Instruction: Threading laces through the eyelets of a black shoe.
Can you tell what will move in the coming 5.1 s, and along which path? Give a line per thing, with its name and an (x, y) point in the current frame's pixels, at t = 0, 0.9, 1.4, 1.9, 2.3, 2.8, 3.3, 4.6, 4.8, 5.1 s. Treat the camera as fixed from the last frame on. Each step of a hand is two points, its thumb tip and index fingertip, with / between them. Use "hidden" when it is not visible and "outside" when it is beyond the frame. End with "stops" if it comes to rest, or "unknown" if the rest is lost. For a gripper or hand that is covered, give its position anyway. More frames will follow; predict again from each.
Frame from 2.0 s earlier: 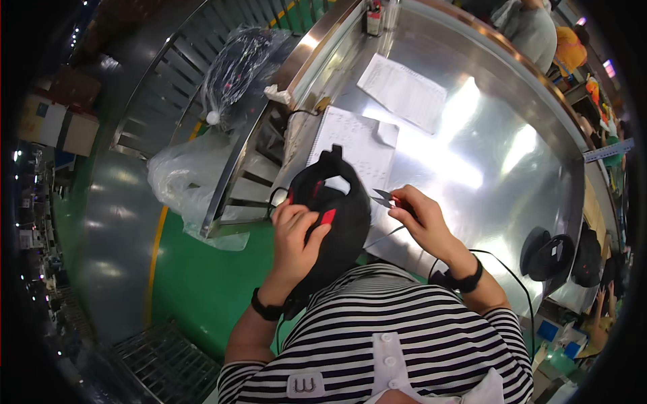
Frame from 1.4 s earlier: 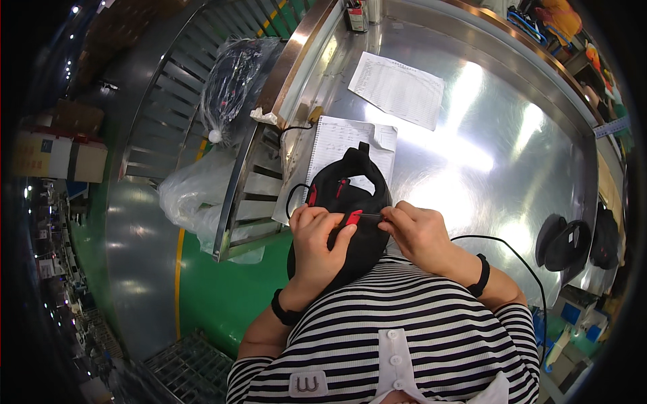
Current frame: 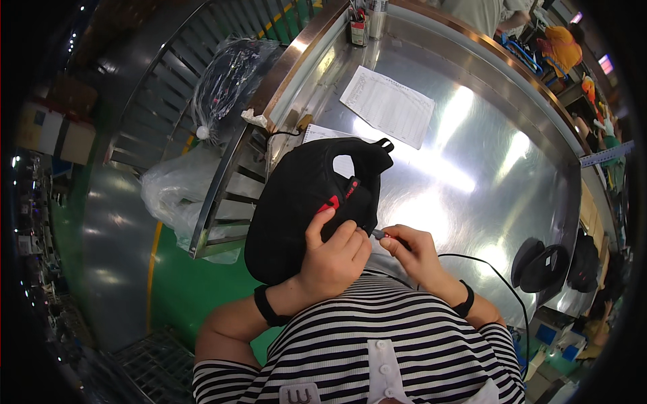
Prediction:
black shoe upper with red tabs: (311, 207) (318, 205) (320, 208) (321, 207) (332, 197) (290, 179) (281, 238) (327, 215) (358, 213) (427, 245)
red-handled thread snips: (381, 235) (383, 232) (384, 232) (384, 244) (387, 245) (371, 241) (342, 168) (357, 183) stops
black shoelace: hidden hidden hidden hidden hidden hidden hidden (378, 263) (456, 259) (508, 280)
left hand: (358, 242)/(360, 235) (367, 240)/(368, 233) (368, 246)/(367, 241) (362, 247)/(369, 235) (366, 243)/(374, 236) (308, 213)/(308, 208) (266, 235)/(263, 234) (305, 215)/(298, 216) (338, 208)/(329, 208) (422, 233)/(415, 230)
right hand: (381, 241)/(380, 237) (385, 237)/(383, 237) (386, 240)/(390, 233) (391, 238)/(384, 254) (391, 240)/(394, 261) (375, 243)/(376, 246) (346, 183)/(344, 166) (402, 277)/(389, 269) (501, 268)/(492, 261) (529, 296)/(528, 283)

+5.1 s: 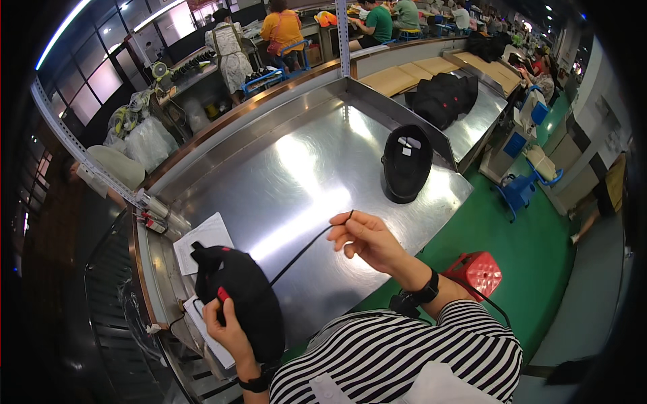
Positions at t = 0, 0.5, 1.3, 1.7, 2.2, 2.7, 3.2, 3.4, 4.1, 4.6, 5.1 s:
black shoe upper with red tabs: (246, 301) (298, 296) (315, 322) (374, 327) (451, 309) (480, 302) (483, 285) (485, 274) (480, 262) (480, 261) (474, 257)
black shoelace: (303, 249) (306, 292) (372, 338) (415, 351) (470, 342) (491, 337) (494, 323) (496, 314) (490, 303) (489, 301) (500, 279)
left hand: (228, 300)/(226, 303) (294, 296)/(288, 294) (348, 352)/(350, 345) (402, 365)/(403, 362) (464, 348)/(469, 345) (488, 341)/(494, 335) (488, 325)/(497, 318) (490, 316)/(499, 310) (482, 304)/(494, 296) stops
right hand: (346, 223)/(332, 221) (311, 296)/(309, 295) (363, 347)/(369, 331) (411, 364)/(422, 351) (466, 354)/(476, 342) (485, 343)/(497, 334) (491, 331)/(501, 320) (492, 322)/(501, 312) (483, 310)/(495, 299) (484, 306)/(491, 297) (504, 275)/(499, 281)

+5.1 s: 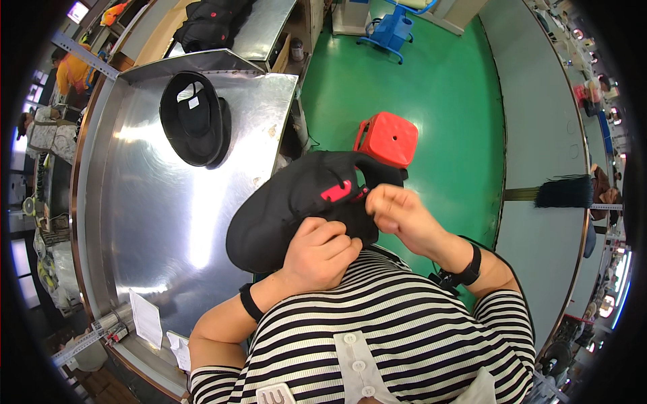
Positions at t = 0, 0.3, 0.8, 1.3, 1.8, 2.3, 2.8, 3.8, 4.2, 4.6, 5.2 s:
black shoe upper with red tabs: (308, 202) (300, 205) (292, 203) (264, 213) (224, 222) (196, 211) (200, 209) (217, 159) (199, 115) (175, 117) (172, 107)
black shoelace: (368, 210) (368, 202) (351, 214) (303, 204) (239, 198) (226, 191) (229, 189) hidden hidden hidden hidden
left hand: (351, 255)/(361, 246) (339, 234)/(339, 226) (334, 231)/(335, 221) (293, 205)/(292, 203) (234, 204)/(232, 192) (221, 194)/(217, 190) (220, 196)/(217, 189) (220, 170)/(217, 158) (230, 123)/(215, 113) (209, 105)/(183, 112) (260, 75)/(254, 70)
right hand: (372, 201)/(369, 213) (377, 177)/(372, 190) (352, 206)/(353, 204) (309, 210)/(309, 194) (246, 195)/(238, 182) (234, 191)/(220, 172) (237, 188)/(227, 174) (307, 82)/(301, 73) (318, 85)/(313, 84) (338, 89)/(334, 87) (350, 84)/(347, 82)

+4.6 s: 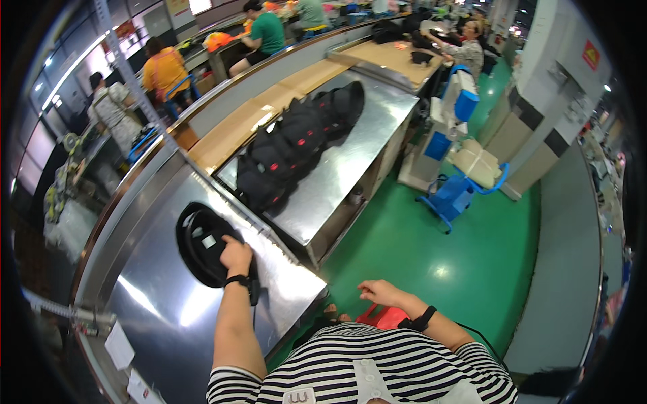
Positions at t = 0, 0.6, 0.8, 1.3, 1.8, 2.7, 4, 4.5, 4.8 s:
red plastic stool: (382, 318) (382, 318) (382, 318) (382, 318) (392, 319) (368, 305) hidden hidden hidden
black shoe upper with red tabs: (347, 103) (347, 103) (347, 103) (347, 103) hidden hidden (349, 98) (365, 180) (372, 284)
left hand: (245, 245)/(221, 237) (293, 264)/(290, 255) (340, 265)/(338, 259) (371, 277)/(365, 279) (393, 324)/(383, 311) (382, 302)/(377, 297) (360, 295)/(350, 292) (367, 289)/(353, 280) (379, 298)/(356, 287)
right hand: (361, 296)/(359, 288) (379, 279)/(378, 273) (377, 249)/(374, 244) (404, 248)/(403, 242) (409, 263)/(414, 251) (377, 244)/(378, 234) (331, 111)/(332, 102) (383, 190)/(381, 183) (365, 263)/(357, 265)

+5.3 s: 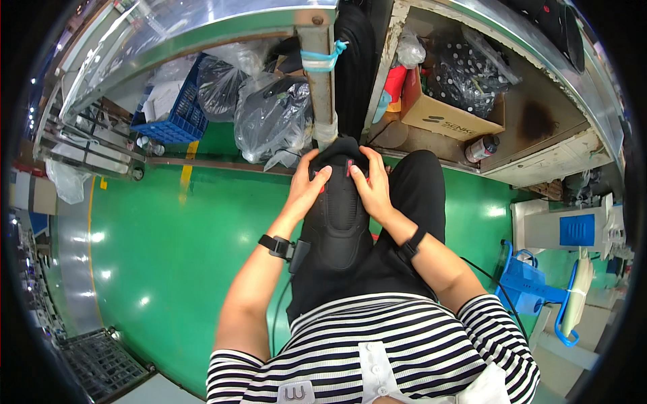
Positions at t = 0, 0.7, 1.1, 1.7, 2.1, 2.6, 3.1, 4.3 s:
black shoe upper with red tabs: (338, 207) (343, 202) stops
black shoelace: hidden (361, 88) (342, 243) (362, 235) (374, 298) (363, 280) (412, 205) (344, 221)
left hand: (330, 170)/(315, 149) (329, 176)/(316, 157) (276, 165)/(329, 152) (168, 267)/(169, 265) (152, 297)/(154, 298) (303, 215)/(303, 213) (324, 217)/(324, 220) (328, 223)/(331, 216)
right hand: (353, 170)/(363, 149) (365, 101)/(366, 98) (352, 276)/(353, 270) (518, 183)/(520, 176) (573, 217)/(571, 211) (380, 214)/(377, 215) (364, 225)/(372, 225) (370, 222)/(363, 211)

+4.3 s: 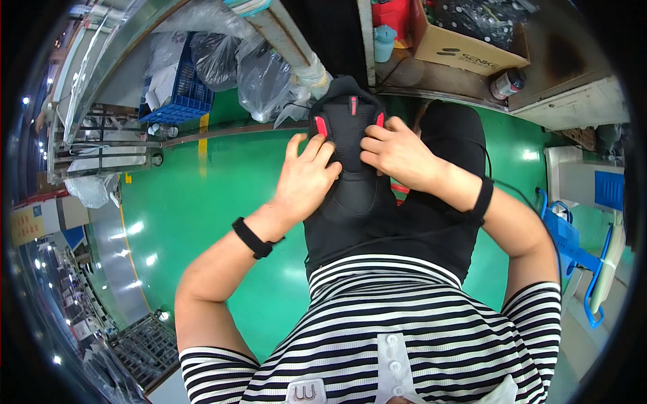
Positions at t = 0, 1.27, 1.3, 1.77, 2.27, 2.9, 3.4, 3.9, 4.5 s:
black shoelace: (352, 172) (393, 167) (393, 166) (392, 169) (384, 158) (333, 174) (362, 165) (409, 150) (330, 182)
left hand: (334, 176)/(336, 168) (343, 167)/(340, 160) (342, 167)/(339, 159) (343, 160)/(342, 159) (350, 151)/(343, 152) (313, 197)/(312, 185) (365, 249)/(369, 208) (338, 184)/(345, 169) (202, 225)/(206, 224)
right hand: (382, 171)/(372, 158) (377, 159)/(379, 154) (376, 159)/(378, 156) (373, 152)/(377, 150) (372, 136)/(374, 139) (346, 156)/(340, 154) unknown

